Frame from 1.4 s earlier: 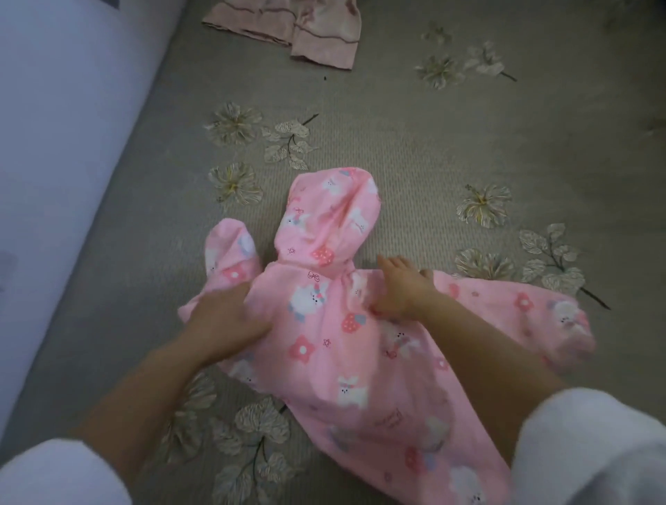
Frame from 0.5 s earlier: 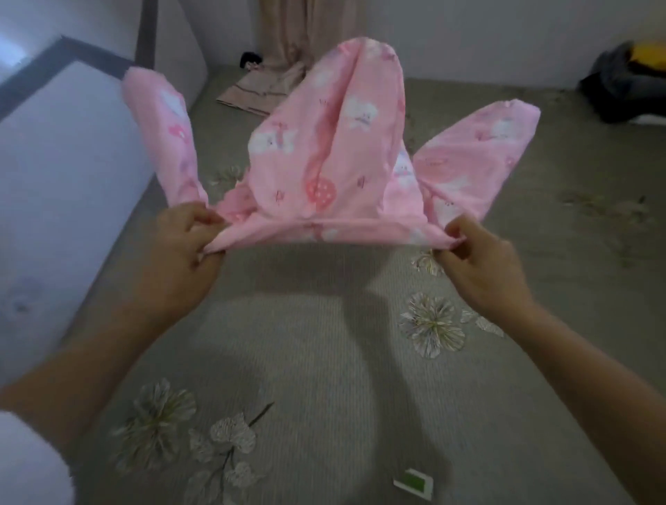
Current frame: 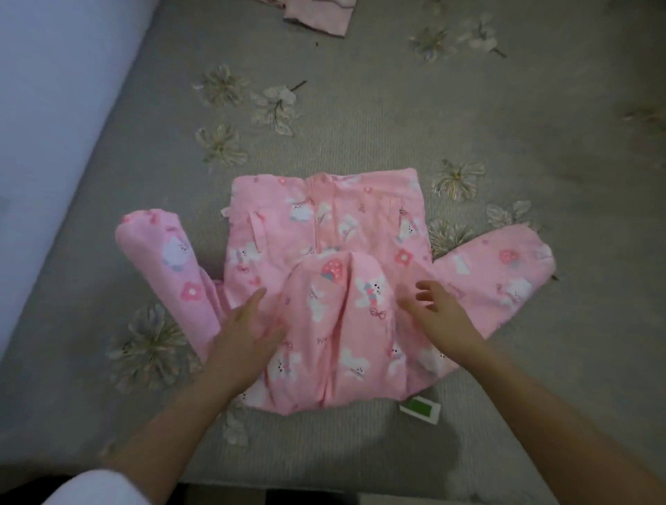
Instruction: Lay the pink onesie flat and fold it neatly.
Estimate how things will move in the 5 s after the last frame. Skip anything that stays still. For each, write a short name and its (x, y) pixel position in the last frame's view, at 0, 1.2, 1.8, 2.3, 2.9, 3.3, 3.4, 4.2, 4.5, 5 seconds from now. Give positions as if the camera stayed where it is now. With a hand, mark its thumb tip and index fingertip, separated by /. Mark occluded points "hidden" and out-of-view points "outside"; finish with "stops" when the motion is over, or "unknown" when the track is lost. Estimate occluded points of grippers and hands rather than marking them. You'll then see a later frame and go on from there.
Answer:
pink hooded bunny-print onesie: (331, 286) (327, 279) (324, 282) (320, 286) (325, 287) (324, 288) (324, 288) (326, 381) (328, 383) (326, 344)
left hand: (283, 319)/(264, 286) (367, 319)/(363, 276) (331, 295)/(341, 271) (169, 319)/(166, 331) (301, 323)/(285, 282) (315, 330)/(311, 295) (323, 355)/(320, 302) (271, 437)/(271, 433) (277, 370)/(286, 339) (331, 369)/(339, 327)
right hand: (398, 294)/(411, 283) (502, 276)/(512, 270) (359, 261)/(363, 233) (328, 306)/(336, 262) (352, 301)/(351, 266) (356, 389)/(355, 328) (365, 408)/(358, 345) (401, 433)/(397, 429) (404, 403)/(394, 409) (377, 281)/(375, 264)

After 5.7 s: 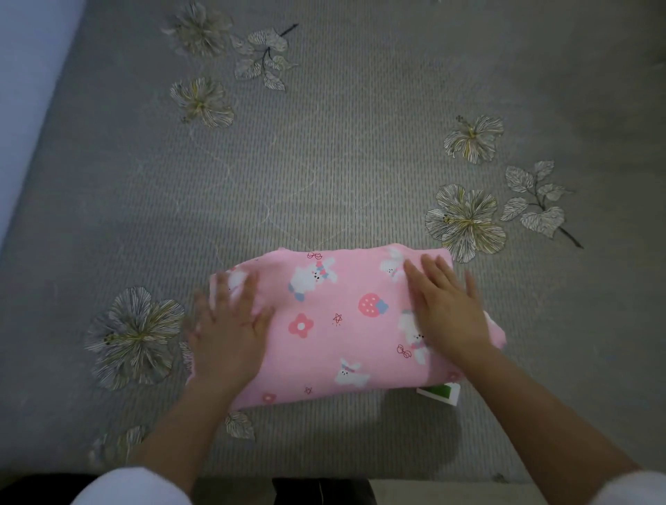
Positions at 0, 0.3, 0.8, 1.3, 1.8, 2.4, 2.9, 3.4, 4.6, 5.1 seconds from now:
pink hooded bunny-print onesie: (338, 323) (337, 327) (425, 407) outside hidden outside outside outside outside outside
left hand: (268, 306)/(245, 269) (259, 318)/(193, 299) (324, 332)/(285, 289) outside unknown
right hand: (413, 288)/(408, 259) (417, 296)/(449, 297) (528, 364)/(555, 348) unknown

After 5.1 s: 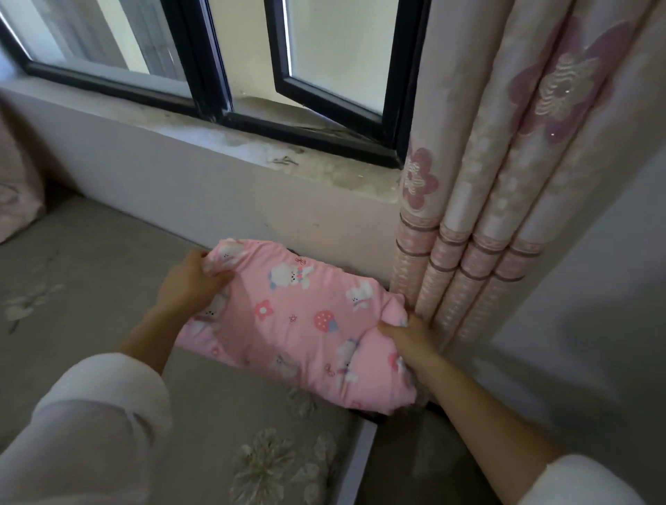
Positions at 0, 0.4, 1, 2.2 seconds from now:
pink hooded bunny-print onesie: (300, 323) (303, 281) (295, 297) (295, 297)
left hand: (233, 271)/(210, 263) (254, 233)/(236, 222) (286, 278)/(271, 262) (297, 296)/(288, 276)
right hand: (376, 319)/(390, 313) (360, 276)/(376, 284) (322, 309)/(318, 282) (325, 291)/(322, 283)

